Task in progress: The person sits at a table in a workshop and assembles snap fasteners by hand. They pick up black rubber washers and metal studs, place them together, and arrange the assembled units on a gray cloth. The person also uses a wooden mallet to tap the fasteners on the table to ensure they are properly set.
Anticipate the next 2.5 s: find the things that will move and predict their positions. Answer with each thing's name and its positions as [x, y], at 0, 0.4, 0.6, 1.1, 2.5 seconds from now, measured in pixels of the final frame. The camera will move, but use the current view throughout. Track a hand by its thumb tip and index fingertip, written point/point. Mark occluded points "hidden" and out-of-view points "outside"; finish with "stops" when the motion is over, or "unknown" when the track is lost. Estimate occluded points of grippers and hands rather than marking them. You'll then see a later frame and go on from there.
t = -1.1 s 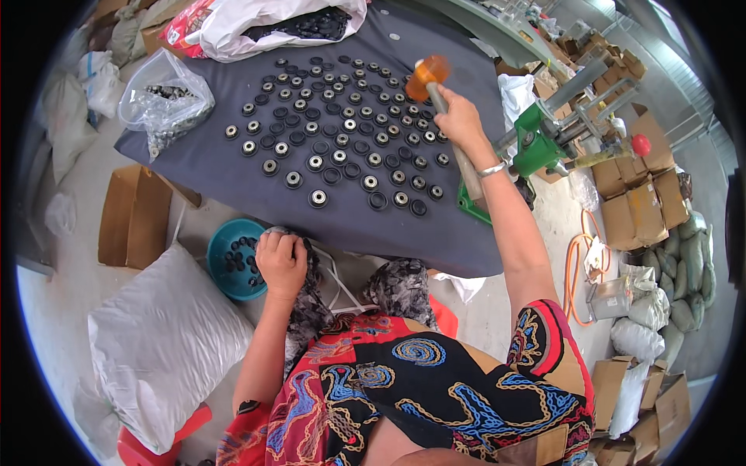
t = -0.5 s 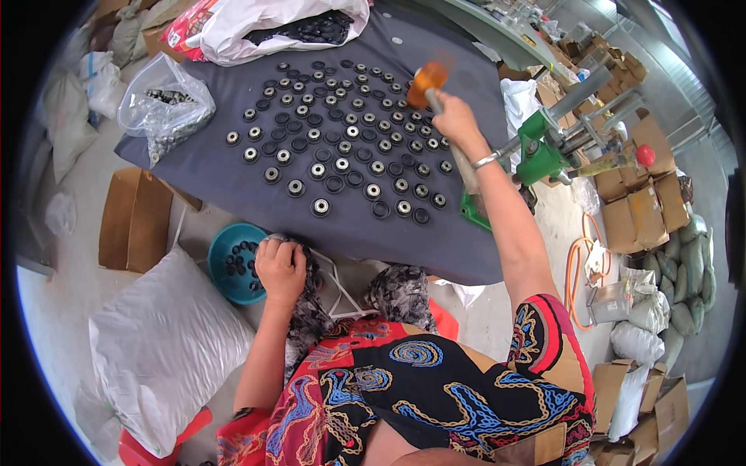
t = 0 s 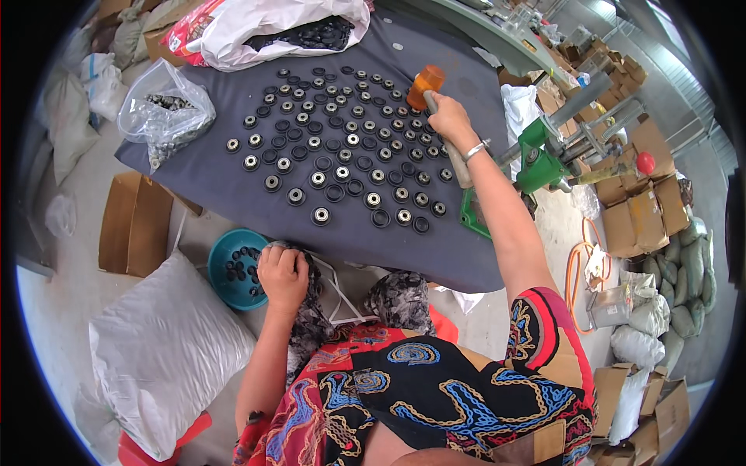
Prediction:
wooden-handled mallet with orange head: [434, 106] [430, 96] [427, 93] [438, 92] [484, 101]
left hand: [299, 256]/[296, 258] [299, 256]/[296, 259] [294, 265]/[291, 270] [295, 257]/[291, 260] [315, 249]/[309, 251]
right hand: [437, 116]/[433, 91] [434, 103]/[430, 81] [428, 100]/[421, 91] [437, 103]/[444, 96] [487, 104]/[484, 88]

